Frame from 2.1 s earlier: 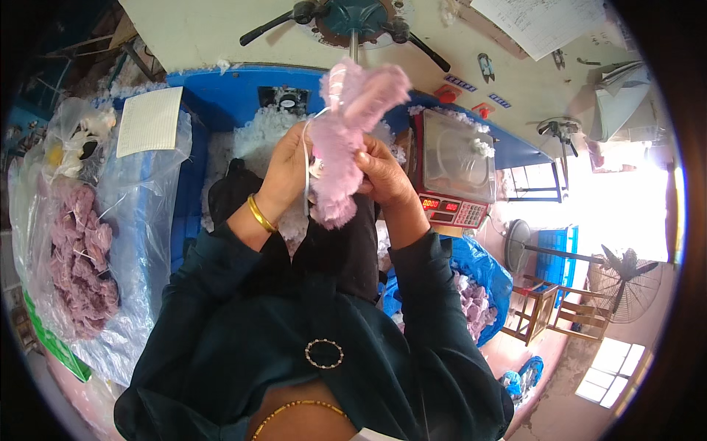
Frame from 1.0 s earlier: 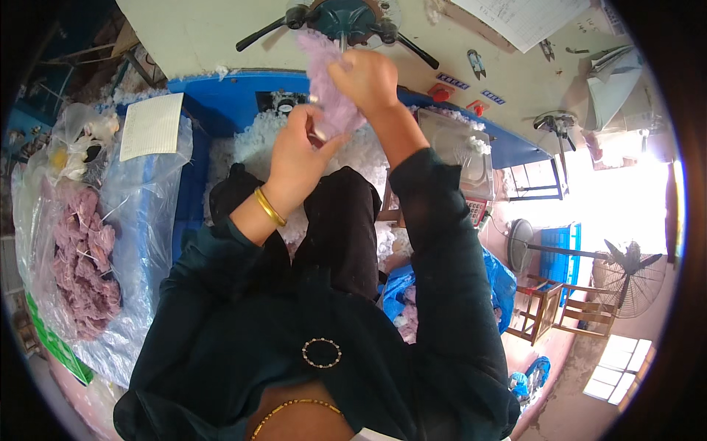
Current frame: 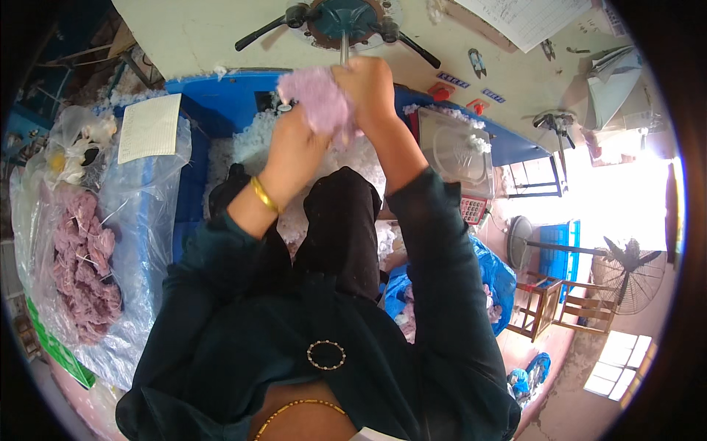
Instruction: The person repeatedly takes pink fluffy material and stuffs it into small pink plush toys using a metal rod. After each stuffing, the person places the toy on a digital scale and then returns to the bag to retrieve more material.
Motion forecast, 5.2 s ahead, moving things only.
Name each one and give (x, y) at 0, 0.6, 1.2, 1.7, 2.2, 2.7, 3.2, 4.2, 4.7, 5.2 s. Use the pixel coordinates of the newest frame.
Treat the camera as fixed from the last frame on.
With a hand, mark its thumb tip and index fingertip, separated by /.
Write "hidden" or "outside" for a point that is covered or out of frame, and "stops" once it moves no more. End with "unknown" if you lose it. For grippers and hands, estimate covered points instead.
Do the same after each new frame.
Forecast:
pink plush bunny toy: (320, 101) (321, 104) (337, 78) (331, 104) (330, 99) (330, 99) (327, 103) (431, 174) hidden hidden
pink plush bunny toy: hidden hidden hidden hidden hidden hidden hidden (95, 248) (91, 227) (223, 168)
left hand: (329, 128)/(334, 120) (333, 126)/(339, 112) (338, 124)/(333, 95) (333, 141)/(334, 110) (336, 117)/(334, 102) (315, 123)/(316, 105) (329, 128)/(314, 101) (192, 209)/(186, 186) (91, 220)/(92, 221) (221, 174)/(213, 160)
right hand: (330, 72)/(343, 84) (334, 71)/(351, 83) (349, 83)/(361, 90) (349, 96)/(363, 112) (332, 101)/(349, 87) (314, 124)/(344, 94) (333, 99)/(352, 90) (435, 202)/(444, 173) (378, 206)/(373, 187) (233, 203)/(227, 185)

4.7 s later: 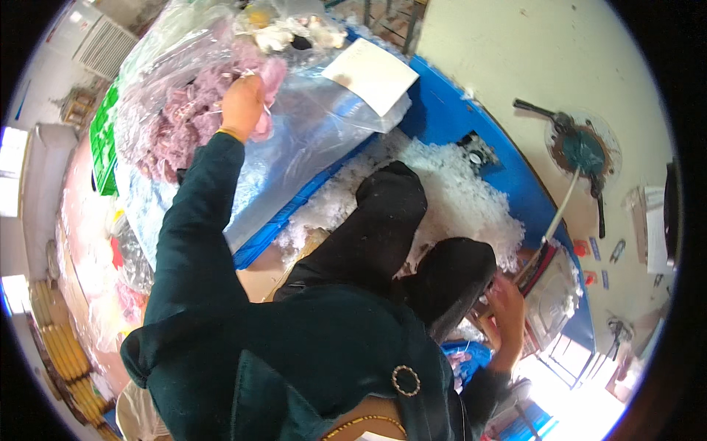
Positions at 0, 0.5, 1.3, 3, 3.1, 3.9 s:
pink plush bunny toy: (261, 97) (464, 191) (511, 265) (539, 220) (539, 223) (514, 243)
left hand: (261, 91)/(260, 92) (450, 189)/(451, 172) (493, 250)/(504, 234) (527, 240)/(529, 214) (522, 241)/(522, 217) (525, 216)/(533, 227)
right hand: (489, 297)/(496, 280) (437, 217)/(442, 198) (508, 279)/(522, 254) (564, 184)/(565, 186) (559, 192)/(562, 194) (498, 258)/(509, 266)

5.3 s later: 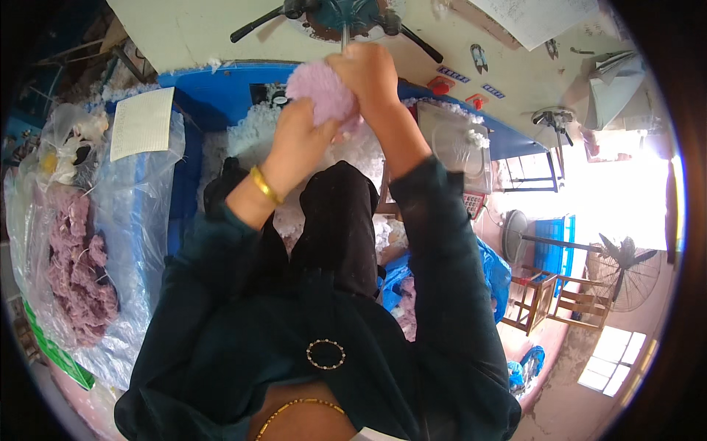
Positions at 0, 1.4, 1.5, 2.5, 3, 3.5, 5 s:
pink plush bunny toy: (324, 95) (330, 70) (329, 75) (354, 108) (328, 100) (341, 89) (435, 147)
left hand: (333, 126)/(329, 121) (347, 122)/(340, 97) (347, 127)/(341, 102) (337, 87)/(359, 95) (347, 124)/(345, 98) (343, 120)/(335, 101) (266, 185)/(271, 182)
right hand: (331, 64)/(346, 72) (345, 87)/(356, 92) (344, 92)/(355, 97) (368, 87)/(370, 99) (339, 141)/(345, 84) (327, 122)/(356, 76) (440, 133)/(447, 136)

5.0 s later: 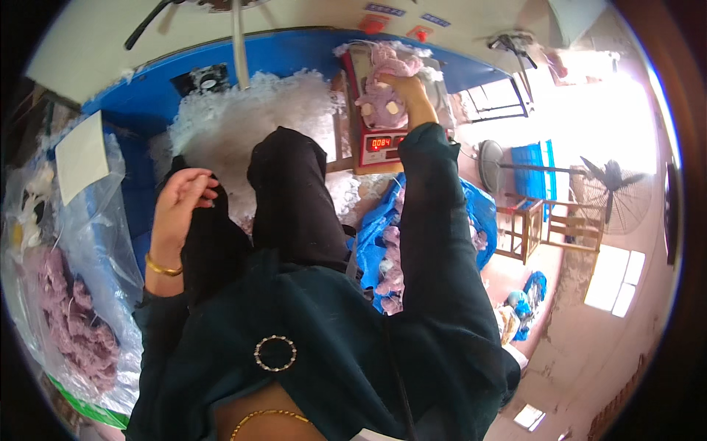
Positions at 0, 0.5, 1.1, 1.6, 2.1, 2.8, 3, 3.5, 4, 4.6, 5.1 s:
pink plush bunny toy: hidden hidden (57, 283) (128, 227) (229, 154) (250, 105) (234, 69) (255, 81) (256, 61) (253, 97) (246, 133)
left hand: (202, 180)/(208, 174) (97, 258)/(87, 255) (54, 292)/(51, 289) (99, 243)/(99, 218) (218, 180)/(224, 161) (231, 81)/(232, 78) (239, 65)/(245, 56) (231, 76)/(242, 71) (256, 97)/(237, 71) (221, 102)/(228, 86) (234, 89)/(260, 85)
right hand: (385, 74)/(395, 76) (440, 163)/(439, 143) (352, 144)/(346, 128) (167, 228)/(149, 201) (234, 177)/(221, 145) (265, 100)/(269, 76) (246, 58)/(263, 42) (272, 31)/(275, 17) (259, 11)/(264, 12) (283, 53)/(264, 65) (248, 150)/(275, 139)

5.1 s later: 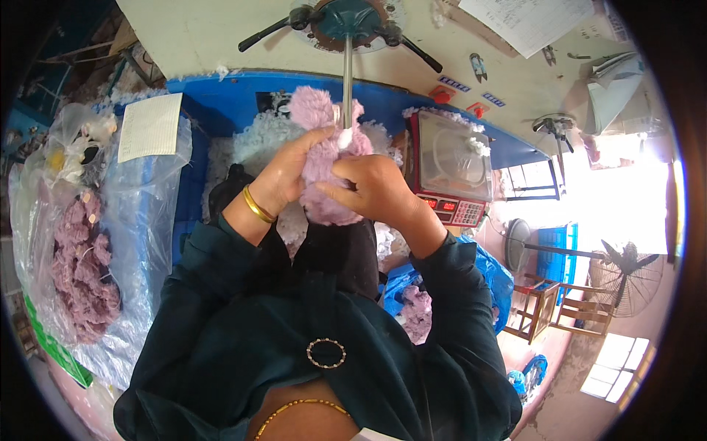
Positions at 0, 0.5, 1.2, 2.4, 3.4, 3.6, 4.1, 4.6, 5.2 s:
pink plush bunny toy: (329, 163) (335, 100) (326, 114) (337, 84) (350, 111) (351, 108) (341, 101) (350, 84) (436, 153)
left hand: (329, 123)/(350, 127) (348, 144)/(330, 126) (353, 147)/(350, 146) (338, 136)/(348, 118) (339, 104)/(352, 110) (350, 107)/(358, 108) (350, 125)/(352, 106) (347, 64)/(338, 77) (276, 171)/(288, 168)
right hand: (328, 178)/(352, 176) (337, 86)/(353, 90) (333, 85)/(347, 92) (352, 106)/(361, 117) (365, 110)/(374, 122) (368, 105)/(370, 91) (342, 153)/(363, 90) (341, 72)/(354, 58) (429, 153)/(432, 144)

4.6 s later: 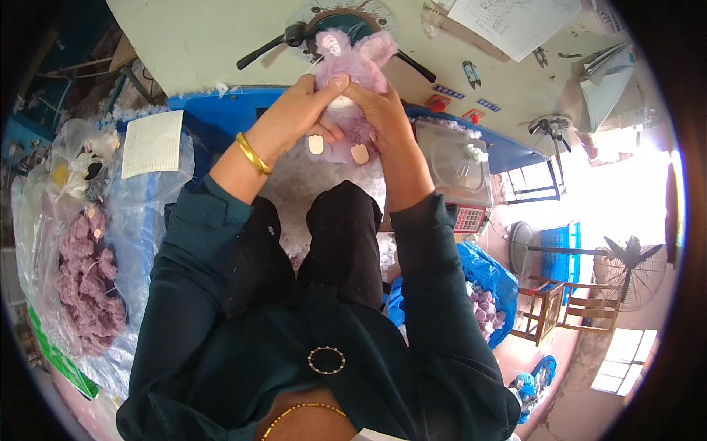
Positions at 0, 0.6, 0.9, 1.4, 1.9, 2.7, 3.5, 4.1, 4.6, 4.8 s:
pink plush bunny toy: (348, 99) (435, 163) (453, 169) (419, 164) hidden hidden hidden hidden hidden hidden
pink plush bunny toy: hidden hidden hidden hidden (91, 230) (172, 218) (292, 218) (317, 212) (313, 213) (326, 201)
left hand: (344, 82)/(336, 93) (278, 186)/(290, 184) (271, 204)/(282, 205) (264, 215)/(270, 214) (120, 227)/(104, 224) (161, 249)/(154, 227) (285, 218)/(299, 213) (308, 219)/(325, 216) (315, 234)/(328, 218) (317, 233)/(325, 215)
right hand: (339, 89)/(351, 74) (427, 164)/(430, 155) (463, 160)/(482, 155) (412, 171)/(423, 167) (487, 240)/(486, 223) (235, 202)/(221, 215) (312, 243)/(301, 223) (329, 240)/(318, 219) (331, 237)/(327, 220) (330, 237)/(323, 212)

